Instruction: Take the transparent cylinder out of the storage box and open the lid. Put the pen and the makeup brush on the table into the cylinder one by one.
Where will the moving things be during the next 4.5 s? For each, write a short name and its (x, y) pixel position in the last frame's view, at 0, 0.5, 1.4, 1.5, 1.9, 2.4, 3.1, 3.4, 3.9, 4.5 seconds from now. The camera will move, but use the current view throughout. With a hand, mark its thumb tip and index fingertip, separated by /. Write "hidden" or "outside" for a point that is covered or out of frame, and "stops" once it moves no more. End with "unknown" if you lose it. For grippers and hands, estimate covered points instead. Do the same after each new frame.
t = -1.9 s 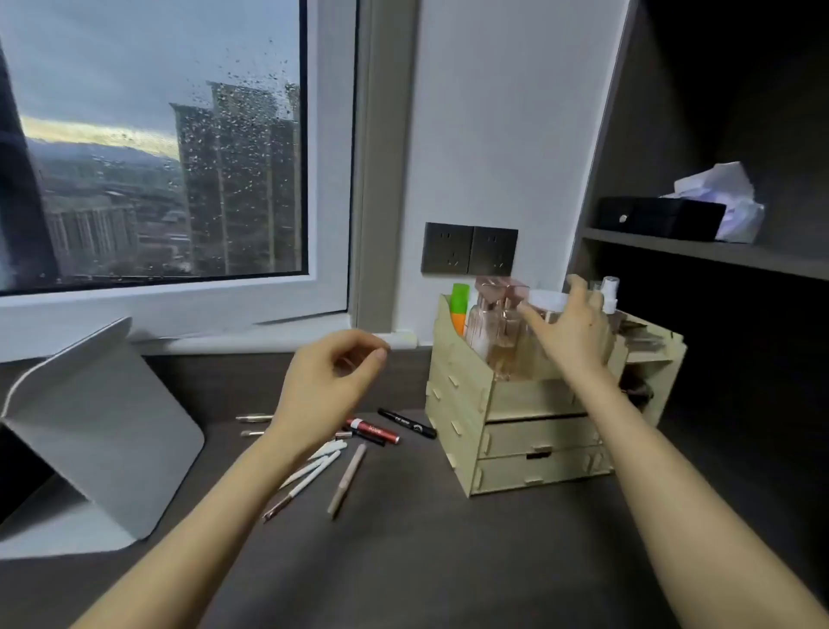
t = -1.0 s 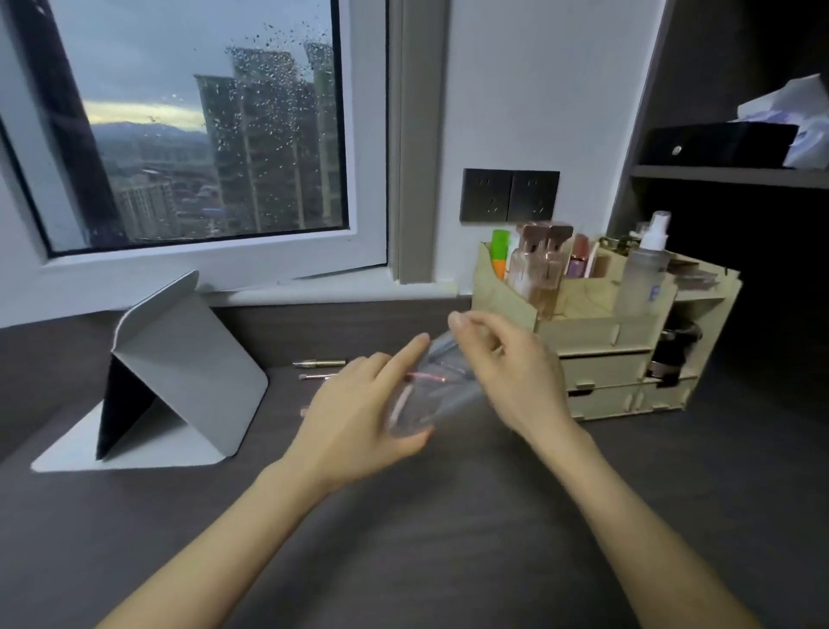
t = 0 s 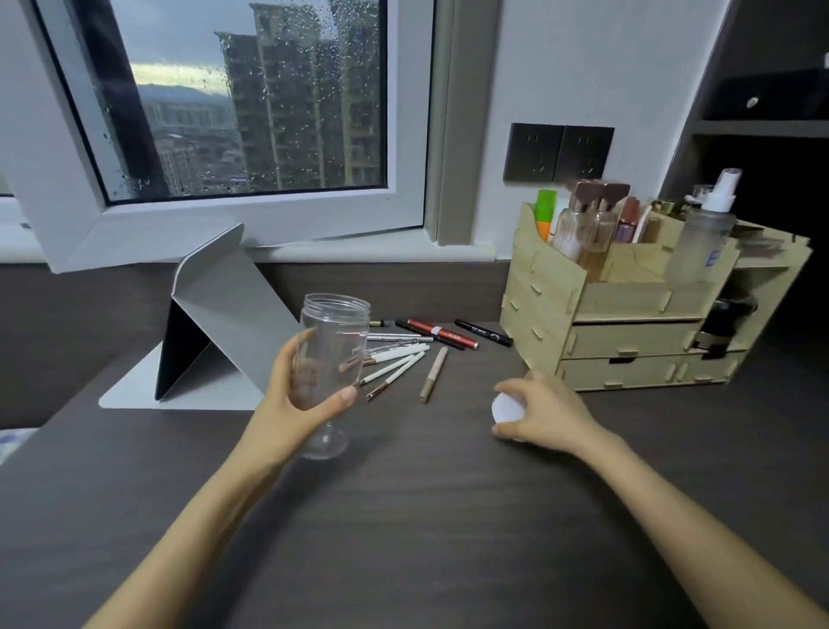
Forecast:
transparent plastic cylinder: (329, 357) (317, 354) (328, 374) (338, 385) (348, 388) (323, 370) (335, 377) (340, 382) (335, 377) (336, 373)
white round lid: (509, 410) (490, 408) stops
red pen: (438, 333) (438, 333) (406, 361) (376, 384) (349, 403) (324, 385) (336, 389) (337, 395) (330, 390) (334, 389)
thin black pen: (433, 337) (433, 337) (433, 337) (433, 337) (433, 337) (425, 333) (351, 390) (339, 404) (330, 399) (332, 398)
black pen with white lettering: (483, 332) (483, 332) (483, 332) (483, 332) (483, 332) (483, 332) (483, 332) (483, 332) (474, 326) (411, 321)
left hand: (362, 393)/(321, 327) (345, 391)/(303, 330) (325, 403)/(303, 344) (330, 404)/(316, 351) (339, 412)/(326, 356) (315, 394)/(293, 344) (323, 399)/(309, 345) (327, 408)/(314, 350) (323, 406)/(308, 347) (332, 403)/(308, 345)
right hand: (490, 430)/(492, 387) (481, 333)/(472, 332) (451, 359)/(434, 346) (414, 380)/(413, 368) (390, 369)/(387, 379) (453, 336)/(461, 335) (393, 389)/(377, 381) (429, 358)/(399, 348) (489, 335)/(490, 325) (401, 320)/(396, 319)

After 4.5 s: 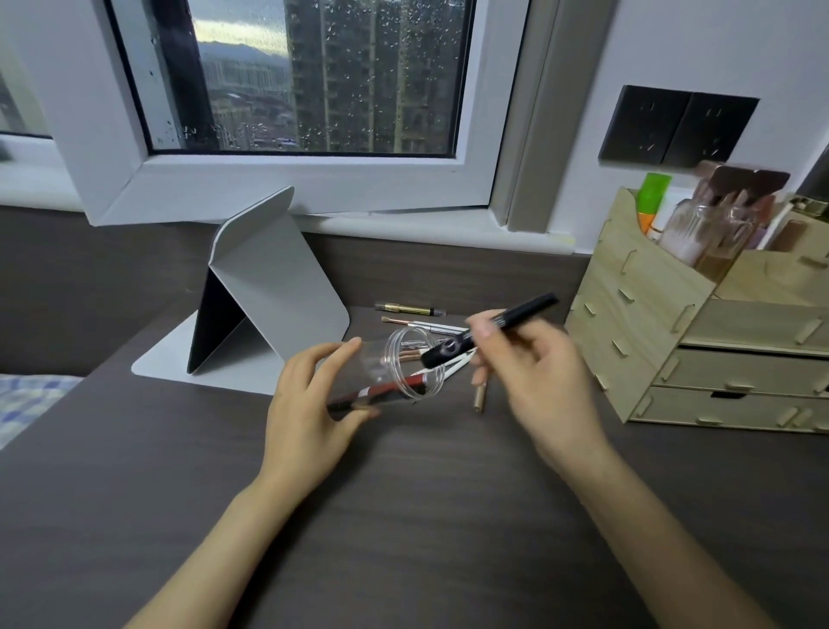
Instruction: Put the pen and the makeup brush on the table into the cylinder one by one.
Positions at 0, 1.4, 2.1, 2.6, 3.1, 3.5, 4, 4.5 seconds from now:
transparent plastic cylinder: (383, 372) (377, 371) (377, 374) (348, 350) (354, 352) (365, 358) (378, 373) (363, 355)
red pen: (380, 390) (372, 386) (364, 371) (358, 360) (365, 362) (377, 368) (396, 386) (379, 365)
black pen with white lettering: (490, 329) (365, 383) hidden hidden hidden hidden hidden hidden
beige pen: (482, 390) (536, 316) (370, 392) (337, 369) (341, 370) (349, 376) (366, 390) (346, 374)
silver makeup brush: (440, 328) (440, 328) (440, 328) (440, 328) (420, 318) (456, 315) (398, 359) (353, 342)
left hand: (375, 406)/(355, 337) (366, 406)/(349, 336) (373, 404)/(354, 336) (352, 388)/(319, 319) (357, 389)/(323, 319) (363, 390)/(334, 323) (369, 405)/(351, 332) (354, 394)/(332, 323)
right hand: (475, 325)/(470, 324) (553, 317)/(556, 301) (418, 373)/(408, 378) (461, 334)/(444, 332) (440, 318)/(434, 311) (474, 332)/(466, 321) (422, 363)/(438, 355) (458, 306)/(445, 298)

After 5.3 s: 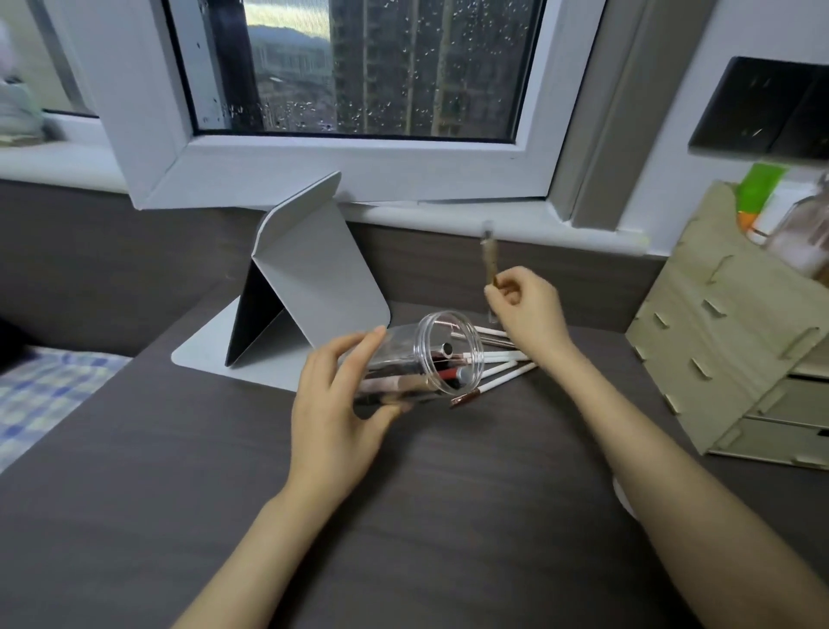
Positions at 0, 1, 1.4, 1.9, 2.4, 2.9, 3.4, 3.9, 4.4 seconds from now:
transparent plastic cylinder: (416, 363) (425, 377) (435, 387) (396, 352) (398, 354) (422, 377) (415, 366) (395, 351) (417, 369)
beige pen: (398, 384) (419, 398) (424, 404) (380, 374) (384, 377) hidden hidden hidden hidden
gold pen: (490, 266) (466, 384) (440, 383) hidden hidden hidden hidden hidden hidden
white makeup brush with rose-gold tip: (495, 383) hidden hidden (484, 389) (494, 394) (455, 361) (399, 395) (377, 382) (396, 399)
white makeup brush with rose-gold tip: (490, 372) (490, 372) (490, 372) (490, 372) (490, 372) (490, 372) (490, 372) (461, 400) (569, 324)
left hand: (406, 394)/(379, 323) (407, 411)/(395, 339) (412, 415)/(405, 345) (394, 397)/(363, 322) (400, 400)/(366, 323) (409, 414)/(392, 337) (408, 400)/(382, 328) (394, 396)/(361, 321) (406, 408)/(386, 333)
right hand: (491, 287)/(490, 286) (492, 395)/(491, 375) (479, 383)/(502, 383) (511, 383)/(497, 372) (509, 399)/(513, 399) (506, 334)/(508, 331) (506, 334)/(485, 341) (495, 394)/(494, 409) (516, 310)/(524, 305)

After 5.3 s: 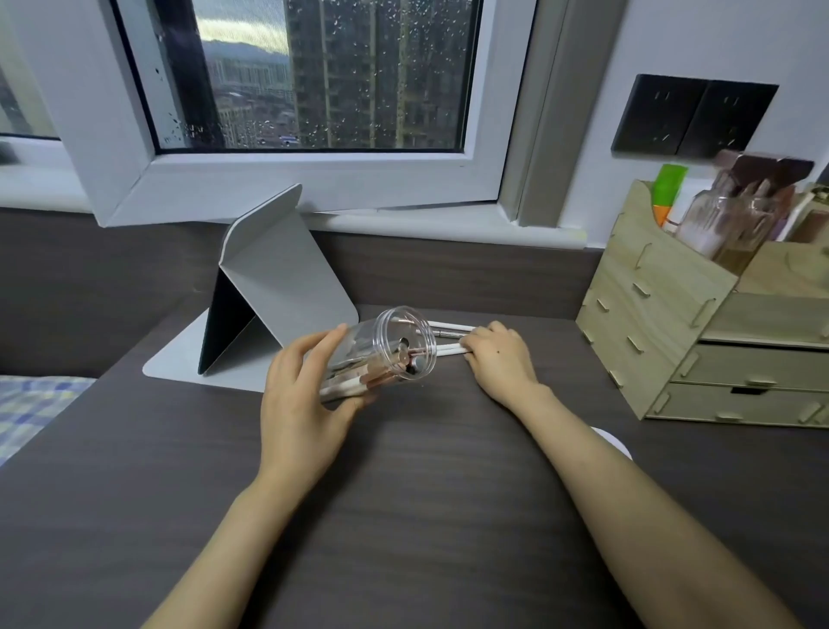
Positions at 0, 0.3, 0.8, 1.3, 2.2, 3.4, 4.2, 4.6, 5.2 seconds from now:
thicker white makeup brush with rose-gold tip: (449, 349) (444, 352) (442, 364) (508, 291) (371, 347) (378, 364) (378, 356) hidden hidden
thin white makeup brush: hidden hidden hidden hidden (436, 352) (402, 362) (380, 374) hidden hidden
slim silver pen: (449, 335) (449, 335) (449, 335) (449, 335) (449, 335) hidden (445, 396) (460, 349) (405, 353)
right hand: (468, 351)/(466, 350) (498, 381)/(489, 379) (458, 356)/(453, 354) (471, 298)/(468, 299) (455, 374)/(451, 375) (432, 356)/(422, 353) (473, 428)/(485, 423) (495, 356)/(491, 364) (459, 324)/(452, 332)

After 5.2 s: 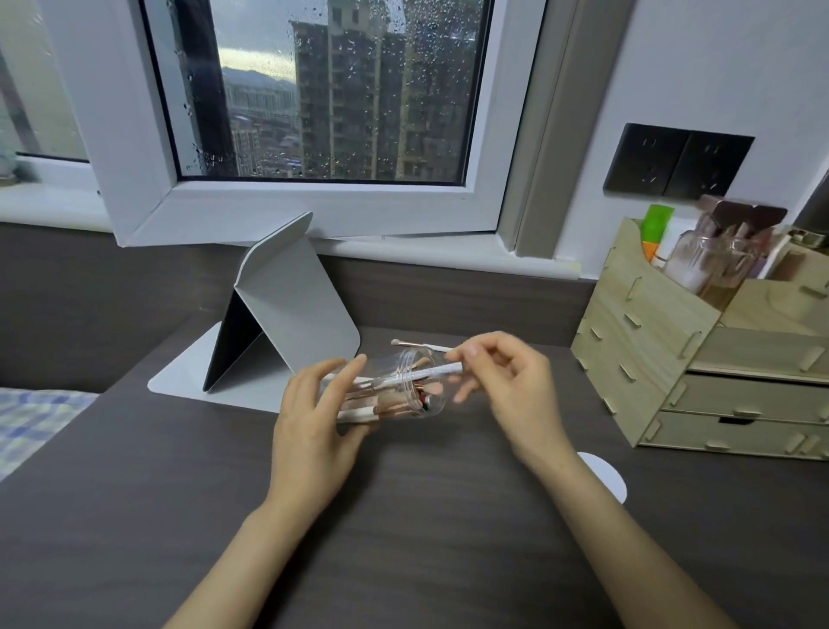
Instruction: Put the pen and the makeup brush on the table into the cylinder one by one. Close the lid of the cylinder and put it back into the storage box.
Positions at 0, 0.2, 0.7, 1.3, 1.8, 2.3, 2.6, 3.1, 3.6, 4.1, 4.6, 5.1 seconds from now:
transparent plastic cylinder: (389, 388) (387, 385) (386, 381) (395, 386) (395, 383) (411, 402) (415, 411) (417, 417) (434, 423) (505, 402) (767, 293) outside
white round lid: (602, 479) (602, 479) (602, 479) (602, 479) (585, 469) (568, 460) (488, 404) (464, 406) (487, 415) (569, 382) outside outside
slim silver pen: (412, 376) (379, 382) (372, 378) hidden hidden hidden hidden hidden hidden hidden hidden hidden
white makeup brush with rose-gold tip: (431, 346) (431, 346) (429, 350) (462, 330) (396, 390) hidden hidden hidden hidden hidden hidden hidden
left hand: (372, 419)/(361, 353) (372, 418)/(359, 352) (370, 418)/(356, 350) (383, 424)/(364, 355) (394, 427)/(364, 354) (396, 441)/(382, 369) (404, 450)/(392, 374) (416, 463)/(402, 380) (430, 473)/(417, 385) (499, 460)/(470, 370) (597, 352)/(575, 289) (679, 337)/(667, 299)
right hand: (460, 349)/(454, 356) (457, 346)/(452, 343) (452, 350)/(442, 339) (460, 332)/(464, 323) (448, 355)/(454, 337) (540, 473)/(547, 417) (472, 412)/(478, 355) (450, 417)/(444, 359) (456, 433)/(461, 366) (520, 364)/(530, 339) (828, 231)/outside outside

